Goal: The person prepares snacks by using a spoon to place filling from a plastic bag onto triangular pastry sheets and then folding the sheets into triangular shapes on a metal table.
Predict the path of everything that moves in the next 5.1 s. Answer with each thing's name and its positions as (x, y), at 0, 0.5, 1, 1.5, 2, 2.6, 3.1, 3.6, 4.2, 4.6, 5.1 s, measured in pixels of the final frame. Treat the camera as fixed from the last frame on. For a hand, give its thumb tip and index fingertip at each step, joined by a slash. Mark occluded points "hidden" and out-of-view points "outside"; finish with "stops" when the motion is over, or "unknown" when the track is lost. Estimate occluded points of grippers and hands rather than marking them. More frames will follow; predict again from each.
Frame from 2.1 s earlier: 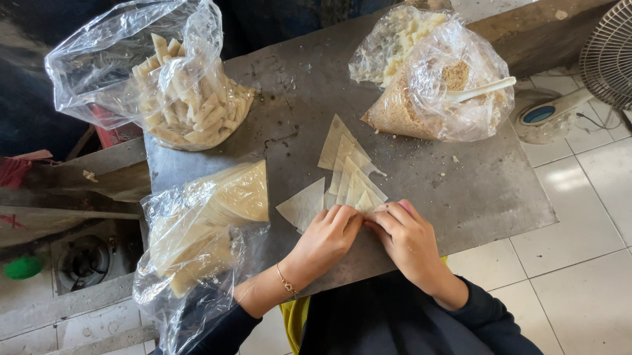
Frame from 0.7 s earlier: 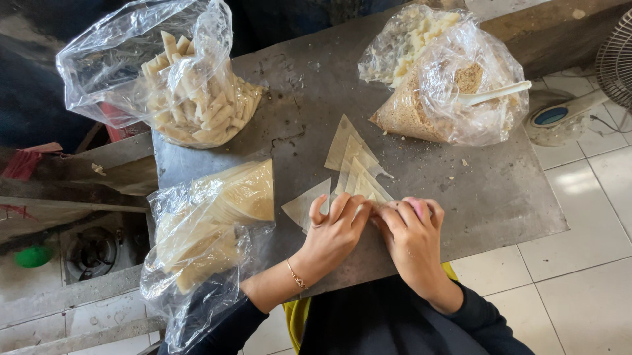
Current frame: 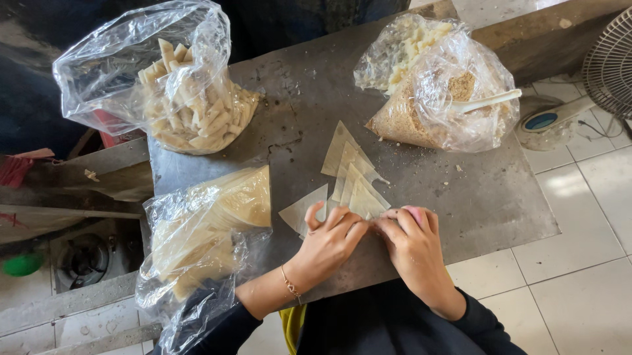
triangular pastry sheet: (369, 212) (371, 209) (370, 210) (373, 210) (373, 209) (370, 212) (209, 125) hidden hidden hidden hidden
left hand: (359, 232)/(365, 224) (363, 228)/(364, 216) (359, 226)/(364, 215) (357, 225)/(364, 214) (360, 223)/(366, 210) (359, 218)/(361, 209) (205, 141)/(192, 143) (244, 149)/(242, 145) (349, 246)/(347, 235) (339, 237)/(345, 235) (345, 239)/(349, 235)
right hand: (382, 229)/(377, 218) (378, 226)/(376, 214) (379, 224)/(375, 212) (377, 223)/(375, 212) (378, 222)/(376, 209) (416, 210)/(417, 196) (404, 215)/(402, 201) (410, 217)/(408, 206) (486, 109)/(486, 95) (503, 99)/(504, 93) (488, 104)/(476, 103)

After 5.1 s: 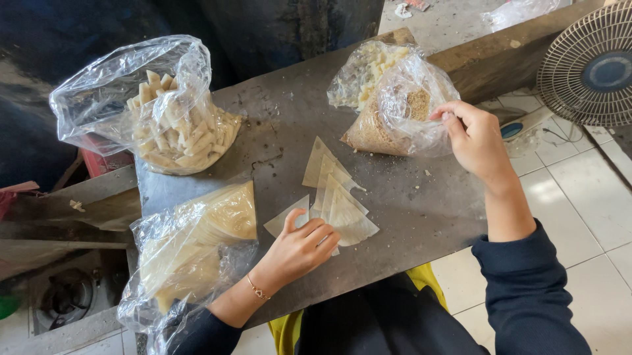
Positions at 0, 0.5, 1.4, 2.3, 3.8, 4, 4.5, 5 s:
white plastic spoon: (434, 117) (436, 118) (441, 174) (377, 214) (441, 114) stops
left hand: (330, 244)/(333, 239) (326, 251)/(330, 244) (328, 246)/(328, 241) (330, 247)/(332, 240) (337, 247)/(351, 234) (337, 247)/(350, 233) (339, 245)/(349, 233) (343, 236)/(345, 227)
right hand: (444, 113)/(434, 113) (444, 116)/(431, 116) (482, 176)/(471, 174) (407, 216)/(398, 211) (370, 244)/(357, 227) (371, 244)/(357, 230) (375, 241)/(361, 226) (368, 236)/(359, 220)

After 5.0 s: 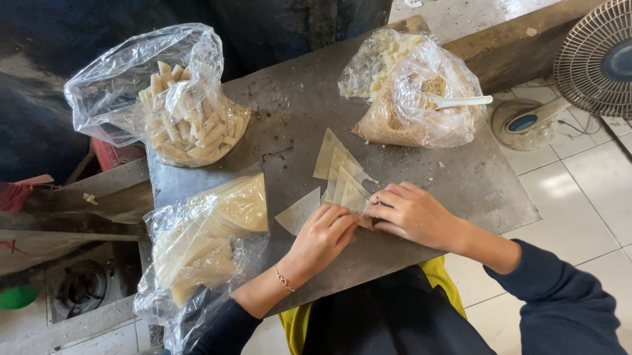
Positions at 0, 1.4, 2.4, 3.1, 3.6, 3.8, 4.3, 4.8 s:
triangular pastry sheet: (359, 210) (351, 201) (350, 199) stops
left hand: (353, 229)/(355, 220) (346, 229)/(350, 214) (352, 224)/(350, 214) (342, 229)/(348, 207) (340, 223)/(344, 201) (343, 221)/(347, 200) (341, 226)/(347, 202) (339, 223)/(345, 197)
right hand: (378, 229)/(370, 213) (368, 220)/(363, 211) (374, 224)/(363, 213) (371, 216)/(360, 206) (371, 212)/(357, 200) stops

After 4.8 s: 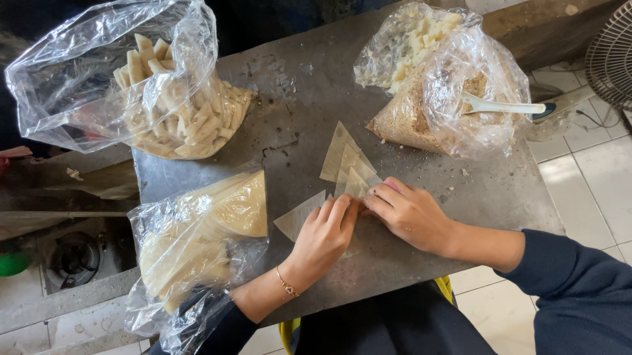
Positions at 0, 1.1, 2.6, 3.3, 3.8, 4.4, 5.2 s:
triangular pastry sheet: (359, 199) (357, 195) (358, 195) (344, 177) (343, 174) (331, 180) hidden
left hand: (344, 225)/(352, 198) (343, 221)/(350, 193) (346, 204)/(350, 191) (337, 189)/(334, 179) (333, 190)/(331, 183) (314, 186)/(319, 177) (75, 91)/(49, 58)
right hand: (374, 213)/(368, 200) (372, 207)/(363, 191) (376, 176)/(370, 159) (379, 189)/(348, 178) (385, 195)/(341, 177) (379, 190)/(336, 189) (427, 165)/(414, 161)

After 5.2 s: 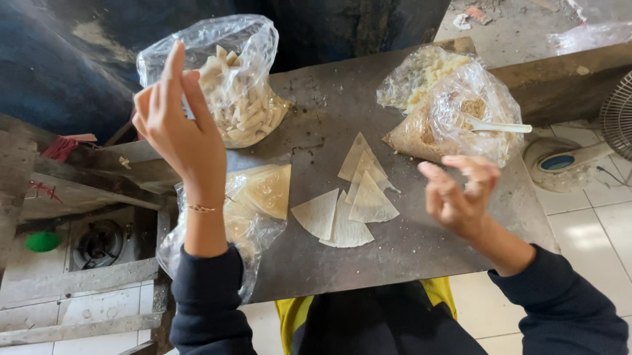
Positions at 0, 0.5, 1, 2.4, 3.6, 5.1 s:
white plastic spoon: (496, 126) (500, 124) (508, 121) (469, 182) (480, 166) (501, 126)
left hand: (188, 78)/(178, 55) (368, 230)/(374, 215) (364, 224)/(361, 216) (352, 219)/(360, 216) (357, 222)/(375, 213) (364, 224)/(373, 216)
right hand: (441, 173)/(429, 166) (512, 124)/(521, 114) (529, 116)/(521, 117) (513, 183)/(501, 182) (527, 175)/(512, 172) (394, 227)/(383, 206)

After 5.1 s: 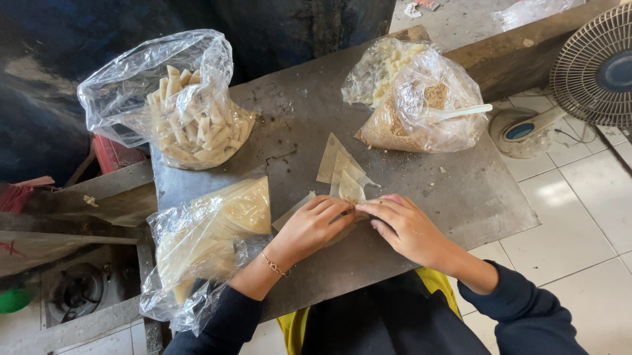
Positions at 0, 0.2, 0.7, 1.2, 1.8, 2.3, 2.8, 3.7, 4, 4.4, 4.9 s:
triangular pastry sheet: (353, 198) (352, 198) (353, 199) (353, 197) (354, 194) (355, 191) (353, 187) (348, 186) stops
left hand: (344, 225)/(351, 216) (345, 224)/(352, 214) (344, 223)/(351, 213) (348, 226)/(352, 212) (352, 207)/(348, 205) (347, 199)/(346, 189) (343, 208)/(348, 196) (338, 204)/(343, 185) (343, 202)/(347, 185) (336, 200)/(341, 187) (335, 200)/(343, 184)
right hand: (373, 224)/(360, 205) (373, 224)/(359, 205) (380, 223)/(364, 206) (375, 211)/(365, 205) (365, 203)/(365, 196) (363, 192)/(365, 187) (364, 196)/(359, 188) (359, 194)/(355, 185) (360, 194)/(355, 187) (358, 193)/(353, 184) (359, 190)/(352, 181)

